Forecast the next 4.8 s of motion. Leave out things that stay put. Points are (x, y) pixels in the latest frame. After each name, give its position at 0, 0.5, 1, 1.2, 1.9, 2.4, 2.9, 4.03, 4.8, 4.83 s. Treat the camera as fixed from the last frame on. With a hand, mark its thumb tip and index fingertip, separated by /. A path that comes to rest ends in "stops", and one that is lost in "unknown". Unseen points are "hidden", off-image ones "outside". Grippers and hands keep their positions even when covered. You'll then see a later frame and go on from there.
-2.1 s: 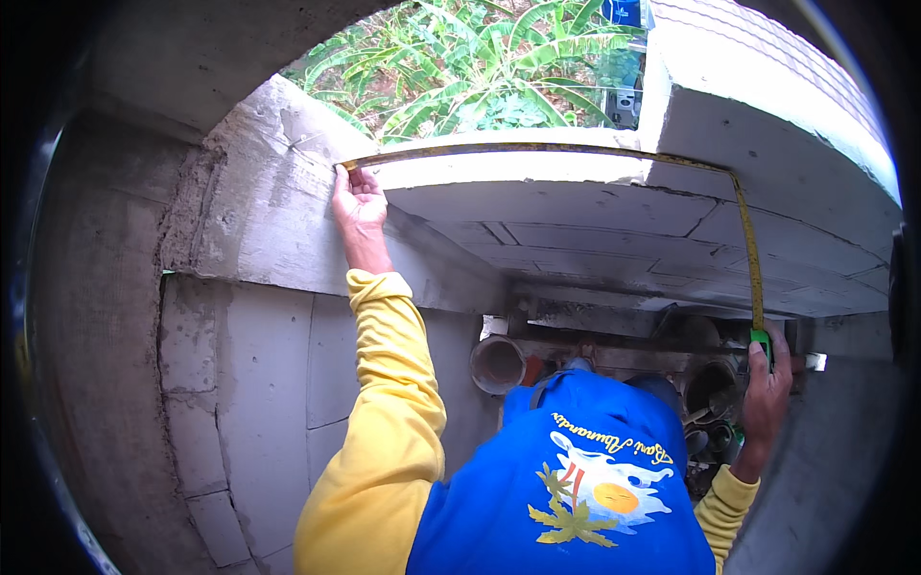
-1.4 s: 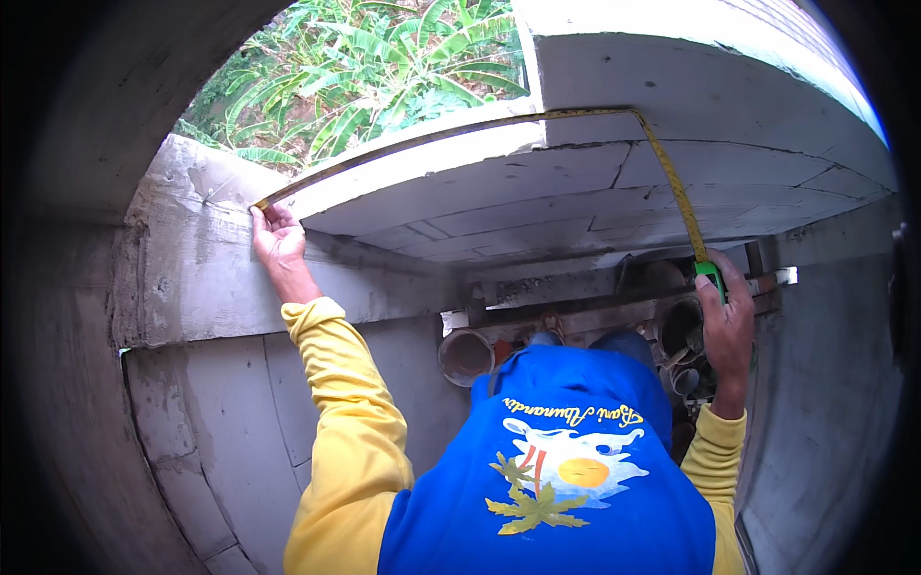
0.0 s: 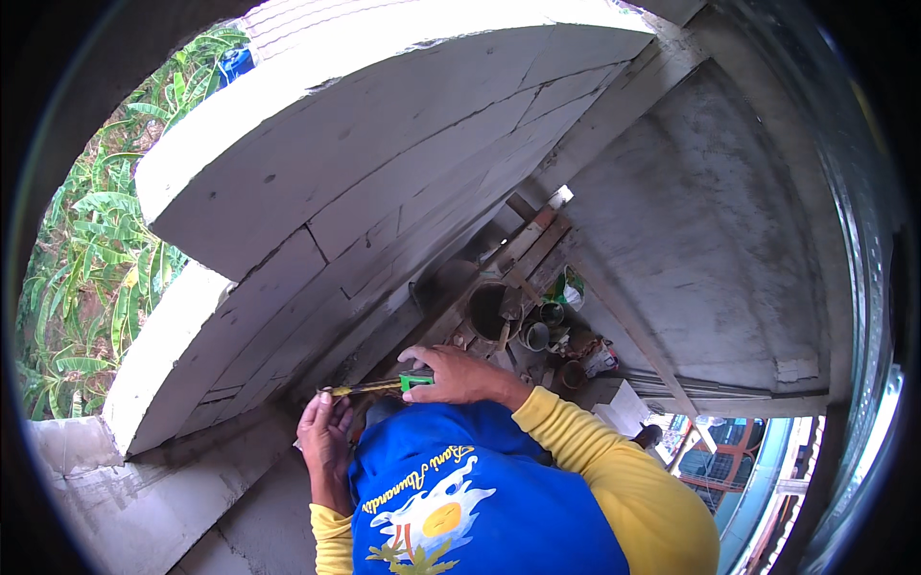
green and black tape measure: (417, 381) (397, 379) (407, 383) (412, 382) (439, 416) (457, 395) (467, 391) (460, 415) (380, 454) (381, 458)
mortar bucket with wire handle: (494, 310) (494, 310) (494, 310) (494, 310) (494, 310) (494, 310) (494, 310) (436, 328) (383, 412) (383, 415)
metal trowel: (510, 305) (510, 305) (510, 305) (510, 305) (510, 305) (510, 305) (510, 305) (430, 323) (364, 398) (364, 400)
left hand: (319, 398)/(324, 391) (348, 392)/(358, 382) (378, 366)/(385, 364) (395, 367)/(399, 368) (428, 408)/(428, 413) (457, 386)/(452, 391) (467, 383)/(461, 389) (456, 414)/(454, 421) (377, 465)/(379, 465) (378, 466)/(378, 467)
right hand: (410, 398)/(405, 355) (391, 400)/(384, 353) (434, 309)/(426, 300) (482, 276)/(482, 270) (474, 295)/(474, 292) (510, 326)/(520, 329) (535, 306)/(543, 297) (463, 313)/(455, 305) (399, 384)/(394, 378) (400, 387)/(393, 381)

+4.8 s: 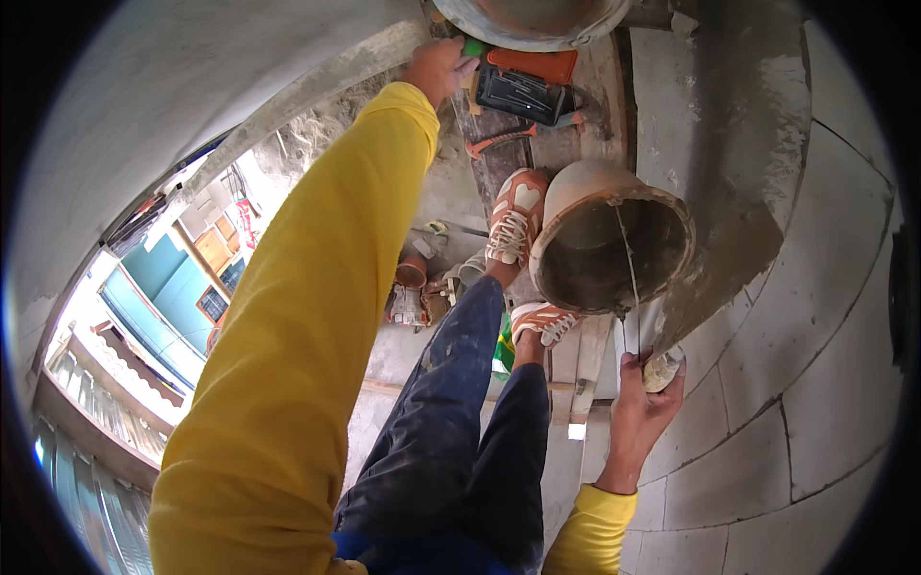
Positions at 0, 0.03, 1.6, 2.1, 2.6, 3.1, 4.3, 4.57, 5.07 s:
mortar bucket with wire handle: (612, 244) (604, 236) (604, 360) (653, 465) (556, 387) (249, 262) (229, 274) (226, 302) (244, 249)
metal trowel: (698, 295) (694, 283) (637, 417) outside hidden hidden hidden hidden hidden
left hand: (449, 34)/(445, 34) (447, 33)/(444, 29) (528, 472)/(547, 440) outside outside (200, 504)/(172, 462) (239, 475)/(219, 456) (251, 512)/(217, 480) (208, 409)/(220, 401)
right hand: (631, 354)/(648, 343) (626, 348)/(644, 337) (618, 454)/(631, 434) outside unknown

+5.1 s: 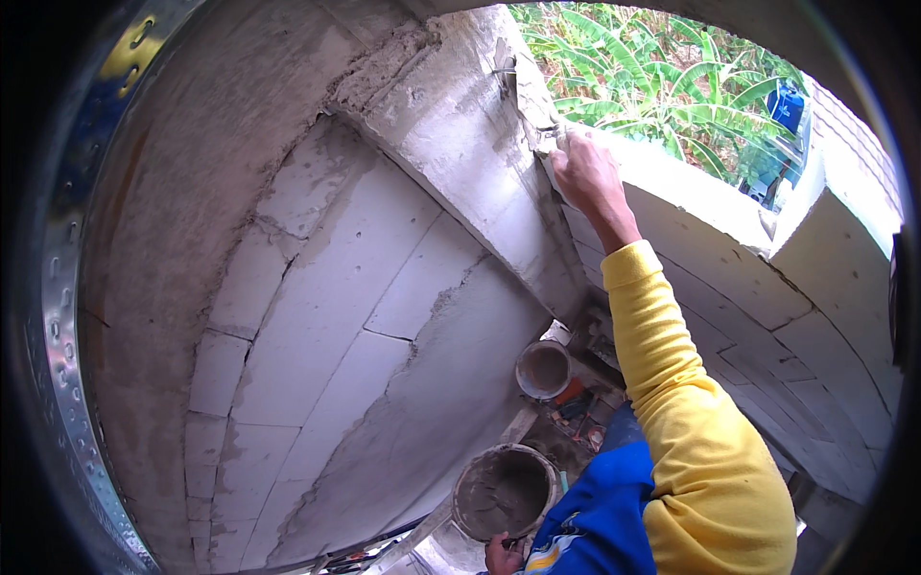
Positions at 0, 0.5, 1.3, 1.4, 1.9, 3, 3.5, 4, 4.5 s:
metal trowel: (530, 112) (512, 158) (530, 183) (531, 181) (559, 133) (538, 168) (557, 151) (676, 149) (561, 160)
left hand: (499, 534)/(504, 537) (508, 539)/(500, 535) (501, 532)/(507, 533) (500, 532)/(506, 533) (520, 537)/(512, 533) (515, 526)/(516, 525) (530, 529)/(517, 522) (529, 529)/(518, 525) (518, 533)/(514, 529)
right hand: (556, 158)/(567, 147) (525, 218)/(539, 197) (555, 233)/(564, 214) (555, 237)/(564, 219) (570, 177)/(564, 181) (555, 236)/(565, 209) (559, 170)/(553, 178) (638, 188)/(656, 192) (527, 200)/(542, 210)

